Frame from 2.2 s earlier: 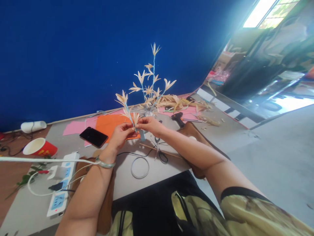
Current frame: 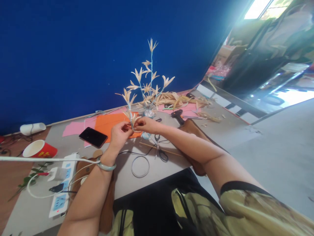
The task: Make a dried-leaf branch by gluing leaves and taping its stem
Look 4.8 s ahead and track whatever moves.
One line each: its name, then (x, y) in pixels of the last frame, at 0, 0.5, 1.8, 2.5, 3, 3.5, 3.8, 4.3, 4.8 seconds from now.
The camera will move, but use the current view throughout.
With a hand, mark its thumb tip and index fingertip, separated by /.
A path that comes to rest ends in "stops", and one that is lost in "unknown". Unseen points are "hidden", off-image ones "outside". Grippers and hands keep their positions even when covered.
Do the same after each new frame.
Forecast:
small dried-leaf branch with blue-taped stem: (130, 111) (130, 110) (132, 108) (129, 106) (127, 105) (132, 108) (138, 109) (138, 109) (140, 110)

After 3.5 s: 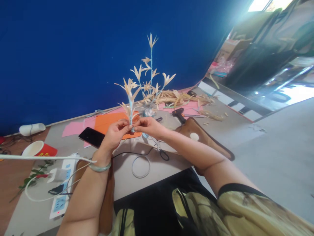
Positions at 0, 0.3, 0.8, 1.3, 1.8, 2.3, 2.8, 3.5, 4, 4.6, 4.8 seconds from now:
small dried-leaf branch with blue-taped stem: (131, 108) (137, 109) (137, 108) (140, 110) (139, 107) (145, 108) (146, 106) (138, 101) (138, 102) (134, 107) (131, 108)
left hand: (134, 126)/(131, 128) (137, 128)/(134, 129) (135, 128)/(131, 128) (135, 129)/(130, 129) (136, 130)/(134, 124) (138, 129)/(136, 133) (139, 126)/(136, 128) (138, 125)/(135, 128) (138, 127)/(136, 122) (138, 126)/(135, 126) (137, 125)/(133, 127)
right hand: (132, 129)/(133, 130) (134, 130)/(136, 131) (132, 131)/(135, 132) (131, 132)/(134, 132) (134, 130)/(136, 129) (136, 129)/(139, 127) (137, 124)/(141, 126) (135, 124)/(138, 125) (136, 125)/(139, 126) (136, 128)/(137, 130) (135, 128)/(137, 130)

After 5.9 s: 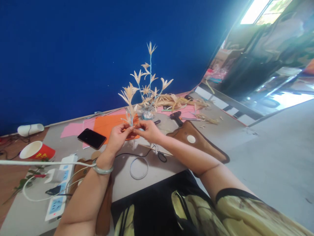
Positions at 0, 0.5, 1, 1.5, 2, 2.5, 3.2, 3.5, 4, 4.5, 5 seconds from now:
small dried-leaf branch with blue-taped stem: (130, 110) (132, 108) (135, 108) (135, 110) (137, 110) (141, 110) (143, 113) (143, 113) (144, 114) (142, 113) (140, 111)
left hand: (135, 127)/(132, 129) (135, 127)/(132, 129) (135, 127)/(132, 129) (138, 131)/(134, 130) (139, 132)/(134, 130) (139, 134)/(137, 130) (140, 134)/(138, 131) (138, 134)/(138, 131) (136, 134)/(137, 131) (135, 133)/(135, 129) (133, 129)/(132, 127)
right hand: (132, 131)/(135, 132) (134, 131)/(135, 132) (133, 130)/(136, 131) (133, 128)/(136, 126) (134, 127)/(137, 126) (136, 128)/(139, 127) (135, 128)/(141, 128) (135, 133)/(138, 133) (132, 134)/(139, 135) (134, 131)/(137, 132) (131, 128)/(134, 129)

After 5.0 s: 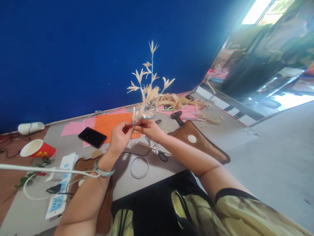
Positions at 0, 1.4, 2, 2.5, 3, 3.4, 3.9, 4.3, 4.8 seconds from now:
small dried-leaf branch with blue-taped stem: (142, 110) (136, 111) (124, 112) (125, 110) (136, 101) (144, 102) (142, 103) (140, 108) (126, 110)
left hand: (134, 128)/(133, 126) (135, 133)/(135, 130) (136, 129)/(131, 128) (137, 128)/(130, 129) (135, 124)/(136, 126) (139, 125)/(137, 130) (138, 127)/(138, 125) (139, 128)/(140, 132) (136, 130)/(135, 132)
right hand: (132, 128)/(135, 129) (133, 135)/(139, 134) (134, 132)/(135, 132) (133, 134)/(137, 135) (136, 127)/(139, 128) (138, 127)/(140, 126) (138, 128)/(141, 128) (136, 133)/(138, 133) (137, 135)/(139, 137)

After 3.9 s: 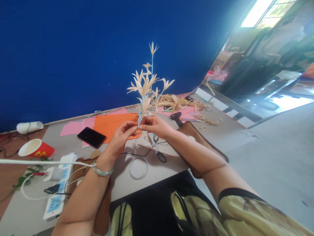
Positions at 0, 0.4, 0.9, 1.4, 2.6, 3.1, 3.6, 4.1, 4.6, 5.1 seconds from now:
small dried-leaf branch with blue-taped stem: (142, 104) (140, 108) (126, 110) (125, 109) (127, 112) (127, 111) (118, 110) (114, 110) (126, 105) (123, 107)
left hand: (138, 127)/(137, 125) (139, 128)/(140, 132) (136, 131)/(134, 132) (138, 128)/(134, 130) (136, 130)/(133, 131) (135, 128)/(133, 130) (128, 125)/(126, 127) (128, 123)/(124, 126) (131, 126)/(131, 129) (132, 124)/(129, 127)
right hand: (138, 128)/(141, 128) (136, 133)/(138, 133) (137, 135)/(138, 137) (135, 134)/(137, 133) (135, 133)/(136, 133) (134, 132)/(136, 134) (128, 129)/(129, 129) (128, 128)/(129, 129) (130, 128)/(134, 131) (129, 127)/(132, 129)

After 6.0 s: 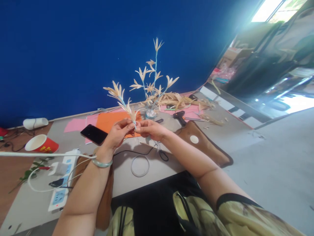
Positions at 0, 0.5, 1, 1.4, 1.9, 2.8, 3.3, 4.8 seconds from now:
small dried-leaf branch with blue-taped stem: (125, 106) (120, 109) (131, 103) (136, 105) (132, 107) (120, 105) (130, 104) (127, 106)

